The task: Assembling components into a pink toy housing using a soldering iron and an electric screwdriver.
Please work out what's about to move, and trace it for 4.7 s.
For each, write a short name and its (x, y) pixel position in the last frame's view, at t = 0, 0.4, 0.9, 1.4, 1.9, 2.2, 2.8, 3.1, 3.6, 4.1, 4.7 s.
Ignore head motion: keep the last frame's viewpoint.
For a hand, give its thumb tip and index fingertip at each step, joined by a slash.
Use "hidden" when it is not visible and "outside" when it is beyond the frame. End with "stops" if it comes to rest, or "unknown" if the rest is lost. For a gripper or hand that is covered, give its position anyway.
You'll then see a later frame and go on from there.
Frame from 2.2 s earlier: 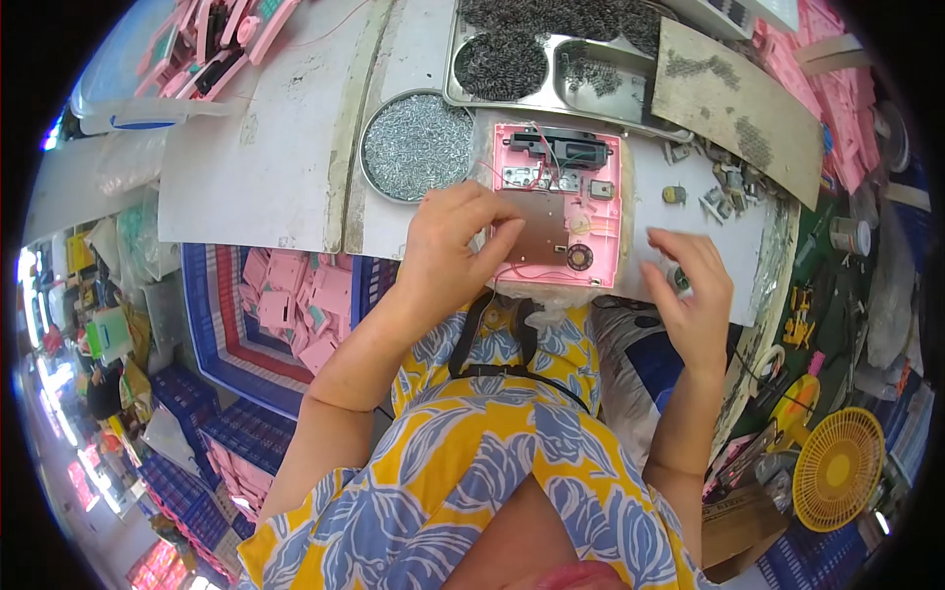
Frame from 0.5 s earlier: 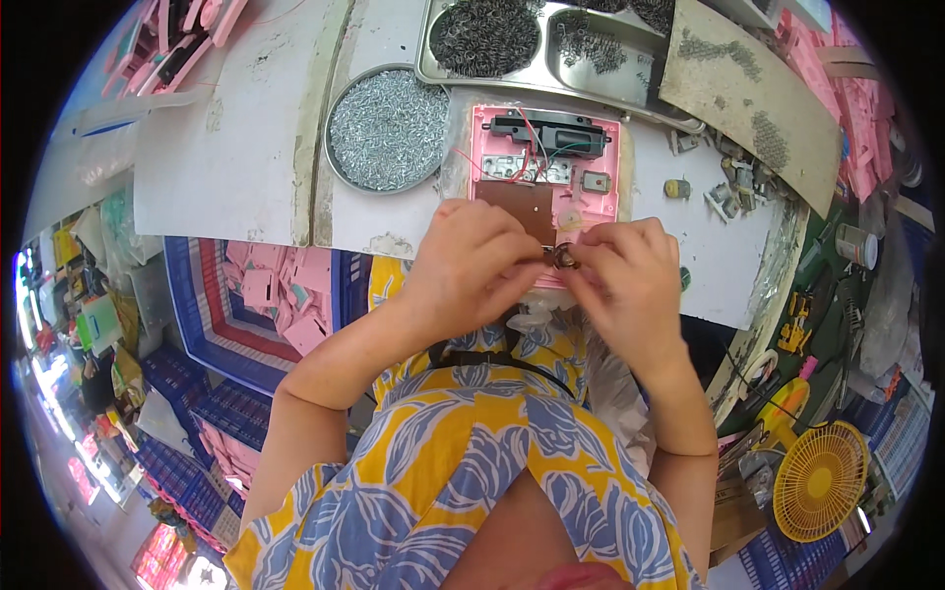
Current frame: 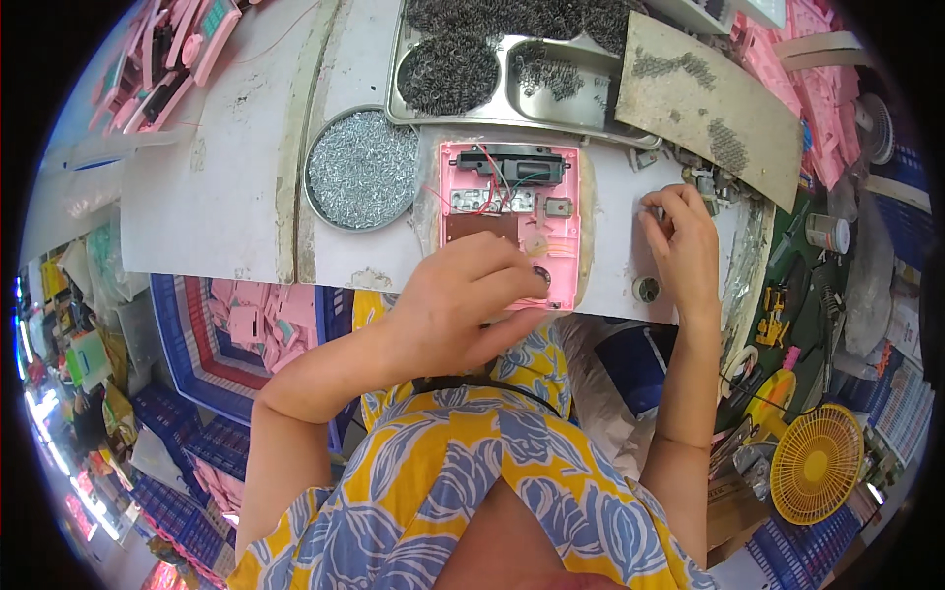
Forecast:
small silver DC motor: (656, 214) (649, 205) (674, 249) (728, 264) (713, 267) (656, 290) (673, 295) (584, 326) (573, 328) (554, 347) (541, 344)
left hand: (530, 317)/(541, 290) (588, 299)/(584, 281) (657, 243)/(649, 243) (706, 104)/(702, 103) (733, 98)/(726, 87) (621, 220)/(628, 217) (545, 357)/(554, 345) (541, 345)/(557, 319) (543, 341)/(555, 303) (524, 347)/(526, 338) (513, 335)/(516, 324)
right hand: (650, 216)/(652, 204) (652, 219)/(657, 183) (652, 272)/(685, 221) (707, 270)/(735, 240) (696, 282)/(709, 241) (651, 308)/(656, 276) (657, 312)/(670, 273) (578, 350)/(577, 296) (555, 347)/(574, 295) (546, 365)/(562, 317) (546, 353)/(552, 333)

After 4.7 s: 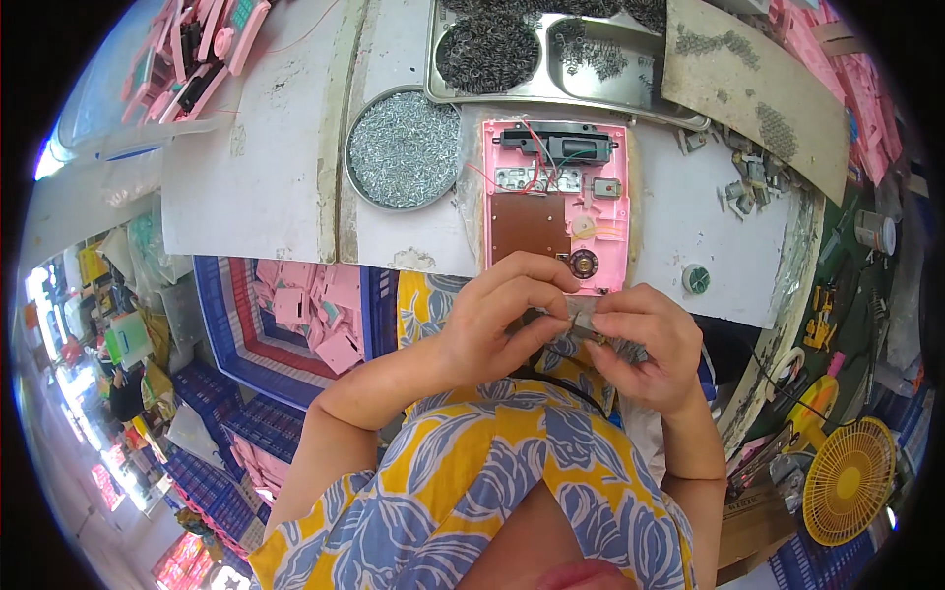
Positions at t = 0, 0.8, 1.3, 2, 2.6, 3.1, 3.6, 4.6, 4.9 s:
small silver DC motor: (588, 330) (674, 299) (676, 285) (696, 202) stops
left hand: (559, 320)/(562, 308) (597, 241)/(606, 220) (604, 243)/(603, 231) (555, 253)/(555, 243) (493, 257)/(496, 251) (464, 276)/(452, 288) (485, 290)/(483, 297) (529, 367)/(519, 357) (531, 381)/(519, 372)
right hand: (592, 340)/(599, 319) (667, 316)/(683, 291) (672, 301)/(684, 277) (705, 213)/(710, 192) (692, 242)/(692, 219) (775, 217)/(774, 204) (805, 285)/(808, 275) (720, 523)/(714, 531) (707, 508)/(710, 502)

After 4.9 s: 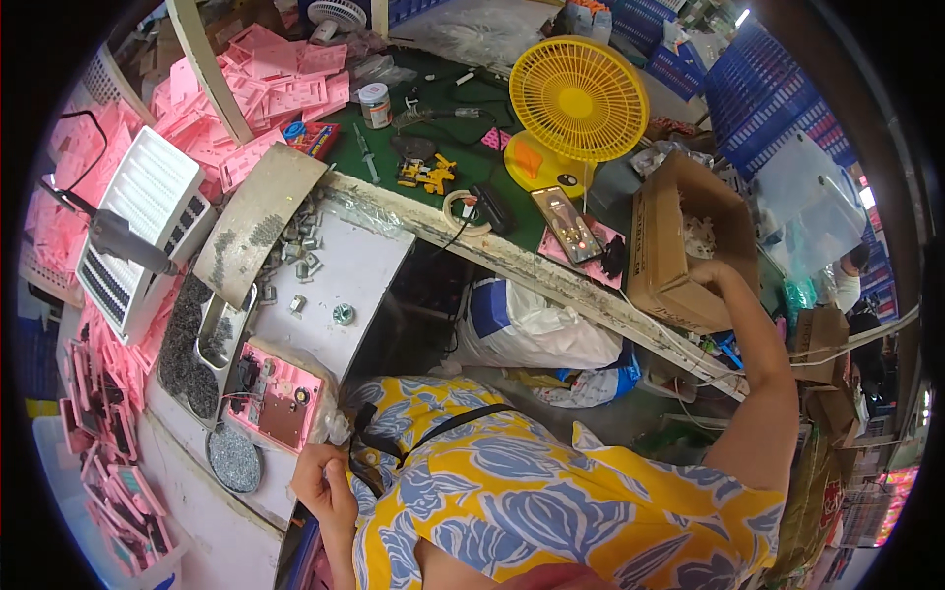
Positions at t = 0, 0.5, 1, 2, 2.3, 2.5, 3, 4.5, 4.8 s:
bunch of white plastic parts: (697, 236) hidden hidden (710, 247) (756, 245) (776, 194) (334, 200) (287, 298) (287, 298)
left hand: (333, 455)/(341, 460) (368, 440)/(362, 442) (315, 293)/(333, 256) (276, 319)/(273, 270) (280, 338)/(272, 292) (278, 353)/(268, 306) (276, 418)/(244, 381) (289, 436)/(279, 428) (267, 419)/(262, 419)
right hand: (665, 271)/(672, 265) (671, 254)/(673, 243) (691, 256)/(689, 248) (706, 245)/(705, 220) (751, 230)/(756, 219) (780, 170)/(776, 161) (333, 212)/(314, 187) (354, 246)/(346, 236) (334, 290)/(328, 285)

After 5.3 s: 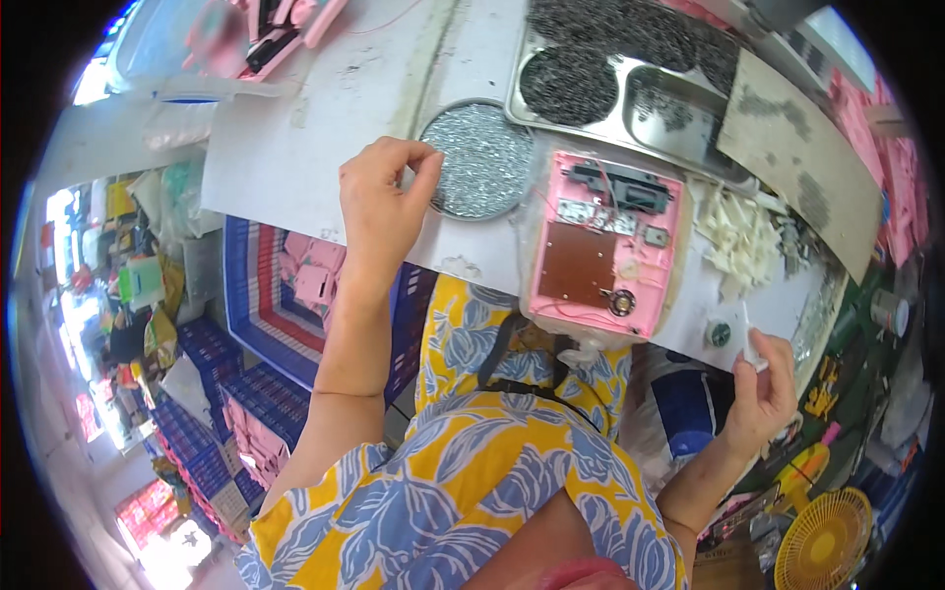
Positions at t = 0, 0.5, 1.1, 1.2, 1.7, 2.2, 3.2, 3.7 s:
white plastic latch piece: (750, 344) (760, 318) (754, 338) (754, 340) (755, 324) (663, 258) (649, 304) (749, 345)
small metal coil spring: hidden hidden hidden hidden (689, 112) (637, 284) (619, 272) (740, 336)
left hand: (451, 164)/(446, 166) (583, 96)/(574, 91) (665, 99)/(660, 100) (664, 104)/(659, 107) (675, 130)/(683, 124) (624, 292)/(632, 273) (604, 258)/(621, 280) (634, 286)/(629, 262)
right hand: (735, 362)/(753, 333) (738, 342)/(760, 308) (729, 356)/(753, 322) (729, 358)/(753, 324) (736, 347)/(762, 320) (655, 288)/(674, 258) (656, 329)/(658, 296) (751, 364)/(743, 323)

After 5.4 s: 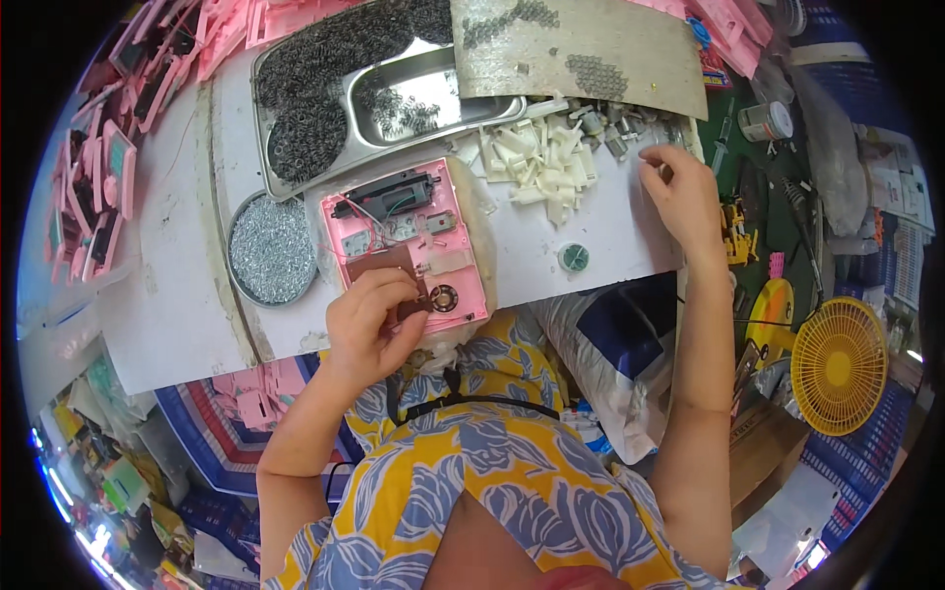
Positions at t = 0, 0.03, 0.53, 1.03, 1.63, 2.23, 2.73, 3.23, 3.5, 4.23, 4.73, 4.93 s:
black soldering iron: hidden hidden hidden hidden hidden hidden hidden hidden (620, 256) (556, 283) (549, 290) (532, 306)
left hand: (419, 313)/(413, 293) (419, 312)/(414, 291) (379, 324)/(374, 315) (359, 286)/(354, 283) (369, 259)/(363, 248) (433, 259)/(443, 254) (415, 243)/(422, 234) (430, 240)/(432, 230) (430, 238)/(428, 235) (440, 243)/(434, 235) stops
right hand: (654, 167)/(652, 156) (644, 163)/(642, 152) (626, 206)/(621, 194) (543, 199)/(539, 188) (415, 239)/(423, 236) (453, 265)/(456, 246) (807, 240)/(800, 239) (789, 277)/(798, 259) (613, 267)/(638, 237) (545, 293)/(553, 268) (538, 298)/(542, 277) (521, 306)/(521, 292)

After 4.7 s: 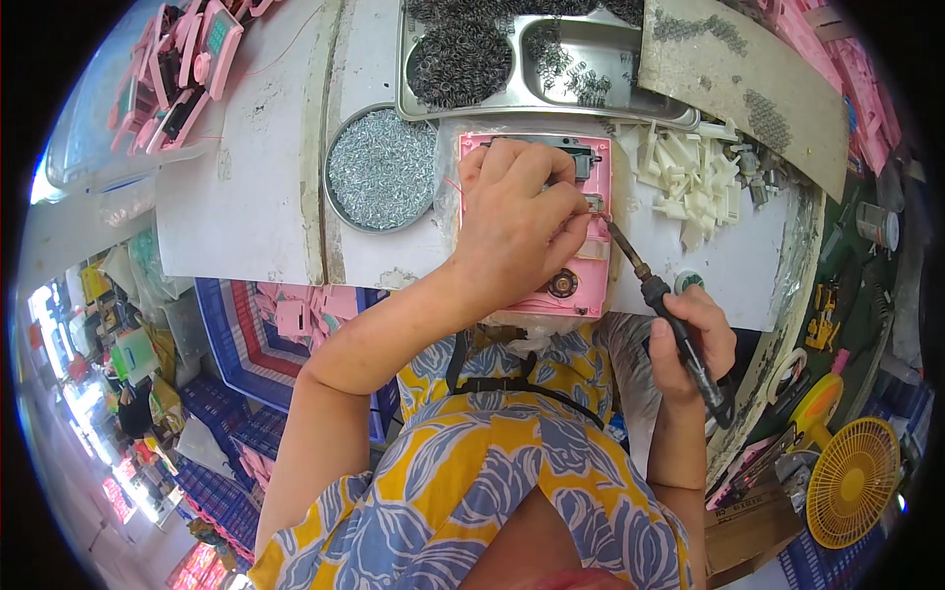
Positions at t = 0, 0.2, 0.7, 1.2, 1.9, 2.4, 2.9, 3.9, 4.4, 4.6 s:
black soldering iron: (669, 314) (649, 324) (679, 324) (683, 320) (683, 317) (669, 311) (666, 306) (673, 313) (703, 309) (709, 308)
right hand: (654, 317)/(668, 298) (635, 319)/(646, 307) (664, 327)/(682, 313) (670, 321)/(687, 307) (670, 320)/(687, 305) (655, 310)/(669, 293) (654, 304)/(666, 288) (660, 310)/(673, 297) (689, 309)/(708, 294) (694, 307)/(715, 291)

